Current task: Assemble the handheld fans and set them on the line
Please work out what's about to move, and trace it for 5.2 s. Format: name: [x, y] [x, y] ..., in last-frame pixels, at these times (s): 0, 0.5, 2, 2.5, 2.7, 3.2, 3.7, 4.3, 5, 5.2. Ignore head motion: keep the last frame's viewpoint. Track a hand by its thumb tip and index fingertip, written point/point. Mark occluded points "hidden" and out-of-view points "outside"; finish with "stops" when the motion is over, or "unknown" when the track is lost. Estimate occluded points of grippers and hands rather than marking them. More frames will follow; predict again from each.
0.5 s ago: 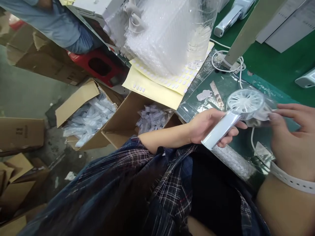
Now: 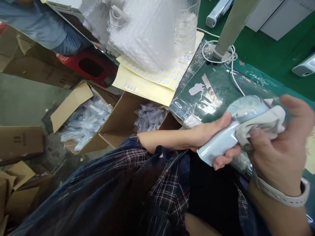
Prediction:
light blue handheld fan: [232, 130] [232, 131] [224, 121] [217, 121] [209, 106] [215, 117] [203, 118] [207, 119] [202, 126] [205, 125]
grey wiping cloth: hidden [267, 131] hidden [255, 88] [252, 89] [245, 92] stops
left hand: [227, 106]/[236, 151] [224, 113]/[236, 152] [208, 102]/[230, 136] [207, 100]/[227, 141] [194, 90]/[226, 122] [146, 79]/[150, 78] [141, 89]/[140, 85] [140, 90]/[141, 90] [181, 78]/[184, 78] [163, 55]/[171, 55]

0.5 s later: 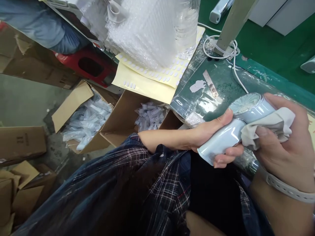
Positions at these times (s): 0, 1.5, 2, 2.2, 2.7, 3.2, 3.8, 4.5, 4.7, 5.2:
light blue handheld fan: [234, 128] [225, 118] [219, 118] [210, 103] [216, 115] [204, 116] [208, 116] [203, 124] [206, 123] [213, 124]
grey wiping cloth: [268, 128] hidden [256, 85] [253, 86] [246, 88] stops
left hand: [225, 110]/[238, 150] [209, 99]/[232, 134] [208, 97]/[228, 138] [195, 87]/[227, 119] [145, 78]/[149, 76] [141, 88]/[139, 84] [140, 89]/[141, 89] [181, 76]/[184, 75] [162, 52]/[171, 53] [153, 38]/[147, 40]

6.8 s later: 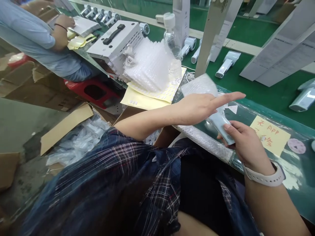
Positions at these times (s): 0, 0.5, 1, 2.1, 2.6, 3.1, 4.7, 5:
light blue handheld fan: [220, 123] [184, 104] hidden hidden hidden hidden hidden hidden
bubble wrap bag: [201, 88] [175, 83] hidden hidden hidden hidden hidden hidden
white charging cable: [208, 119] [208, 119] [208, 119] [236, 148] [228, 149] [214, 132] [240, 145] [240, 145]
light blue handheld fan: hidden hidden hidden [241, 87] [239, 85] [239, 84] [284, 114] [252, 113]
light blue handheld fan: [304, 97] [304, 97] hidden [264, 86] [265, 82] [264, 80] outside outside
left hand: [211, 109]/[240, 95] [159, 66]/[166, 38] [231, 98]/[235, 89] [239, 71]/[255, 85] [234, 68]/[254, 91] [227, 71]/[245, 100] [262, 120]/[258, 117] [257, 137]/[247, 120]
right hand: [223, 122]/[221, 128] [260, 111]/[257, 97] unknown

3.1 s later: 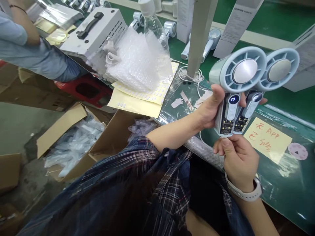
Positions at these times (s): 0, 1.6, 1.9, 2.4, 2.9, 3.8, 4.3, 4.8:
white charging cable: [204, 142] [235, 152] [235, 152] [235, 152] [235, 152] [235, 152] [235, 152] hidden
light blue handheld fan: [234, 88] [287, 129] [248, 124] [255, 131] [243, 124] [241, 118] [267, 120] outside
light blue handheld fan: [263, 88] outside outside [314, 155] [299, 148] [286, 145] outside outside
left hand: [218, 74]/[240, 107] [258, 138]/[256, 128] [252, 155]/[242, 130] [258, 169]/[247, 138] [248, 158]/[238, 132] [248, 141]/[237, 125] [286, 142]/[252, 120] outside/[291, 117]
right hand: [224, 138]/[222, 144] [265, 147]/[271, 135] [279, 156]/[277, 144] [268, 163]/[269, 149] [267, 162]/[260, 149] [272, 155]/[259, 146] outside/[281, 146] outside

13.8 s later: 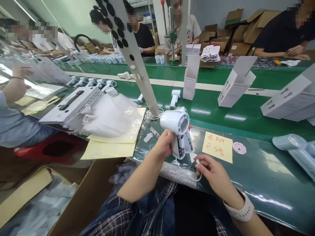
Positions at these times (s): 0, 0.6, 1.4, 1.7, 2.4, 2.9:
white charging cable: [192, 178] [184, 173] [188, 174] [198, 172] [198, 172] hidden
light blue handheld fan: [175, 131] [173, 132] [168, 141] [168, 134] [179, 136] [176, 137]
light blue handheld fan: [188, 139] [186, 127] [184, 133] [180, 125] [203, 153] [194, 146]
left hand: [172, 133]/[184, 133] [161, 130]/[183, 139] [152, 140]/[179, 148] [162, 137]/[181, 143] [183, 144]/[178, 132] [197, 155]/[202, 151]
right hand: [195, 162]/[194, 163] [185, 161]/[185, 173] [194, 159]/[191, 175] [202, 155]/[200, 155] [197, 160]/[195, 155] [201, 158]/[213, 158]

